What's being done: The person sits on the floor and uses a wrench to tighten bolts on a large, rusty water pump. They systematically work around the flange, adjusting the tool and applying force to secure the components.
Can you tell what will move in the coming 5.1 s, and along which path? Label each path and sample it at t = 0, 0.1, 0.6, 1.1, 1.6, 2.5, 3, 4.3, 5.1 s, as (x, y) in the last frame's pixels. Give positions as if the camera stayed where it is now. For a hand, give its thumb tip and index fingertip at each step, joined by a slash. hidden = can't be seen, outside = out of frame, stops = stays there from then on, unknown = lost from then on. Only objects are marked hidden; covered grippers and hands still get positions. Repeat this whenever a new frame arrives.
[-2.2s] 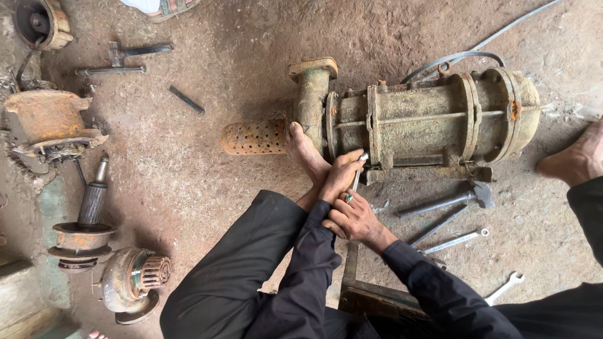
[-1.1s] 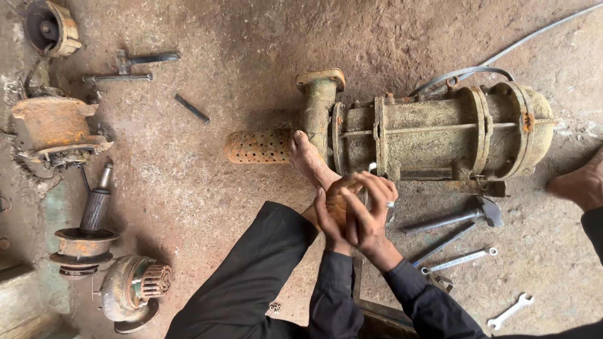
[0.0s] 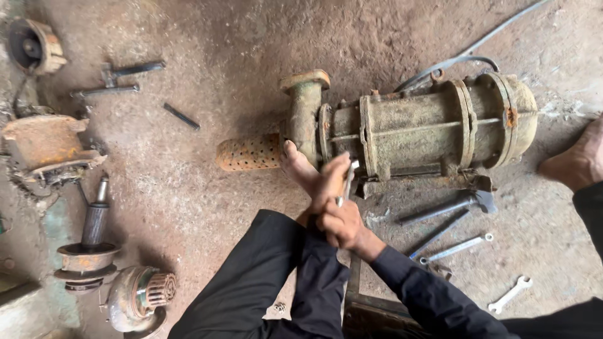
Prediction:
short silver wrench: (348, 184) (349, 186) (354, 189) (358, 156) (369, 160) (345, 160) (354, 140) (353, 176) (342, 185)
left hand: (338, 162)/(340, 144) (344, 159)/(351, 152) (346, 164)/(345, 147) (353, 165)/(354, 147) (351, 161)/(353, 147) (309, 149)/(311, 135) (351, 157)/(355, 145) (315, 135)/(331, 128) (316, 156)/(333, 155)
right hand: (322, 234)/(322, 226) (323, 227)/(327, 226) (331, 240)/(329, 234) (348, 174)/(344, 175) (383, 131)/(367, 140) (315, 161)/(314, 157) (344, 94)/(346, 122) (318, 175)/(320, 184) (335, 213)/(330, 195)

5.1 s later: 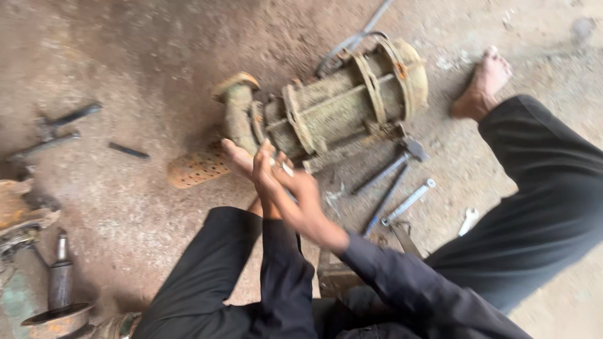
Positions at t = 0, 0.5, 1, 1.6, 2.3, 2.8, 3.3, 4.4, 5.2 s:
short silver wrench: (285, 168) (359, 209) (355, 216) (361, 212) (346, 216) stops
long silver ring spanner: (408, 202) (412, 200) (411, 189) (399, 177) (364, 167) (307, 167) (309, 172) (314, 169) (301, 164)
left hand: (257, 149)/(273, 145) (347, 214)/(340, 219) (344, 219)/(339, 215) (368, 189)/(376, 200) (323, 150)/(332, 149) (297, 132)/(307, 133) (304, 135)/(309, 134) (303, 141)/(308, 135) (285, 157)/(303, 144)
right hand: (274, 187)/(268, 173) (390, 189)/(392, 190) (406, 181)/(412, 180) (397, 184)/(400, 173) (391, 177)/(383, 167) (299, 203)/(303, 194) (301, 208)/(307, 200) (312, 201)/(313, 186) (293, 179)/(288, 162)

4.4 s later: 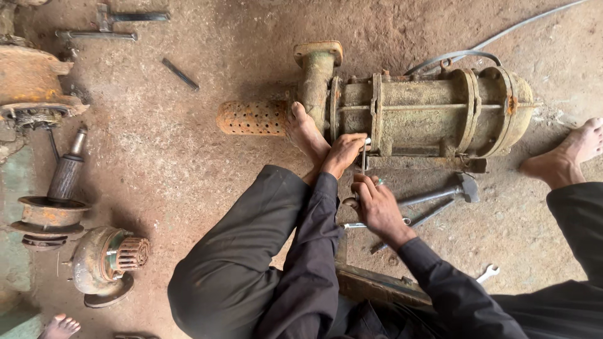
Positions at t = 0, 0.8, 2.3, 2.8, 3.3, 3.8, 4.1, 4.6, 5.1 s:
long silver ring spanner: (364, 168) (362, 159) hidden (363, 104) (360, 108) (357, 77) (346, 103) (384, 192) (353, 168)
left hand: (364, 136)/(369, 132) (345, 145)/(365, 139) (336, 77)/(355, 82) (340, 35)/(358, 60) (349, 45)/(364, 75) (353, 37)/(362, 57) (329, 65)/(345, 62) (394, 209)/(389, 187) (349, 121)/(359, 118)
right hand: (352, 198)/(357, 184) (355, 171)/(356, 152) (323, 90)/(335, 43) (456, 136)/(451, 123) (471, 182)/(458, 172) (463, 198)/(451, 188) (445, 182)/(425, 175) (395, 186)/(372, 183) (347, 190)/(351, 181)

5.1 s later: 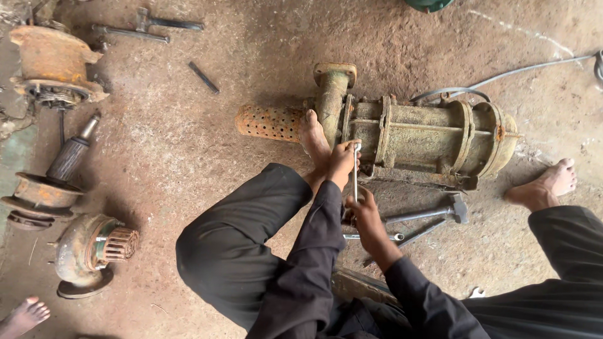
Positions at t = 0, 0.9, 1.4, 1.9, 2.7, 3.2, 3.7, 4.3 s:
long silver ring spanner: (355, 179) (363, 180) (364, 183) (366, 184) (364, 184) (365, 176) (392, 129) (366, 178)
left hand: (356, 136)/(365, 135) (373, 149)/(374, 146) (372, 153)/(375, 146) (370, 154)/(376, 147) (369, 153)/(374, 146) (366, 154)/(373, 148) (367, 154)/(374, 146) (363, 158)/(370, 152)
right hand: (350, 197)/(353, 191) (347, 205)/(352, 201) (350, 219)/(358, 211) (353, 221)/(364, 218) (355, 212)/(359, 216) (361, 195)/(364, 196) (408, 105)/(409, 100) (369, 212)/(349, 194)

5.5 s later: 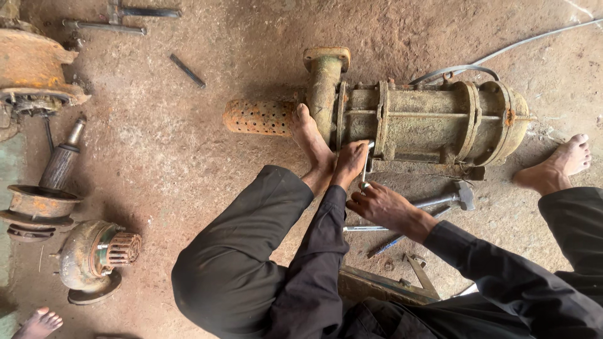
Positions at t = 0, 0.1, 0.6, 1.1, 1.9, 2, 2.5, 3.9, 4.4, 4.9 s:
long silver ring spanner: (365, 169) (365, 171) (371, 133) (370, 108) (358, 116) (352, 119) (361, 173) (364, 173) (365, 168) (369, 149)
left hand: (368, 135)/(372, 141) (369, 134)/(370, 152) (365, 138)/(372, 147) (369, 134)/(374, 141) (357, 136)/(364, 136) (351, 132)/(362, 133) (366, 134)/(371, 141) (369, 139)/(372, 140) (367, 139)/(370, 133) (369, 128)/(377, 136)
right hand: (374, 210)/(351, 203) (370, 209)/(351, 205) (382, 118)/(368, 112) (364, 68)/(368, 58) (358, 68)/(361, 56) (348, 82)/(351, 73) (363, 210)/(349, 197) (374, 209)/(353, 198) (372, 201)/(354, 189) (377, 147)/(367, 141)

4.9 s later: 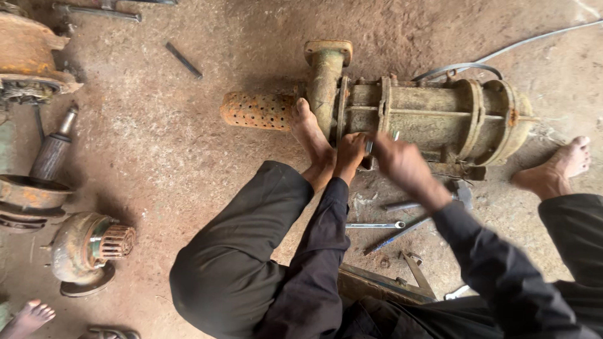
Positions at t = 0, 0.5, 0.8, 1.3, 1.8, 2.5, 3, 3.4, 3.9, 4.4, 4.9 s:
long silver ring spanner: (369, 145) (372, 104) (373, 105) (373, 104) (368, 105) (364, 104) (370, 98) stops
left hand: (369, 124)/(377, 132) (367, 128)/(374, 133) (369, 125)/(373, 129) (376, 130)/(366, 128) (379, 127)/(365, 117) (375, 126)/(365, 121) (346, 129)/(338, 137) (322, 133)/(316, 163) (362, 138)/(354, 153) (362, 131)/(347, 124) (324, 151)/(320, 142)
right hand: (377, 144)/(367, 137) (367, 65)/(366, 57) (370, 63)/(372, 55) (372, 69)/(381, 57) (372, 70)/(375, 57) (353, 70)/(361, 54) (581, 153)/outside (554, 175)/(558, 176) (387, 86)/(407, 71) (560, 118)/(601, 115) (530, 175)/(572, 152)

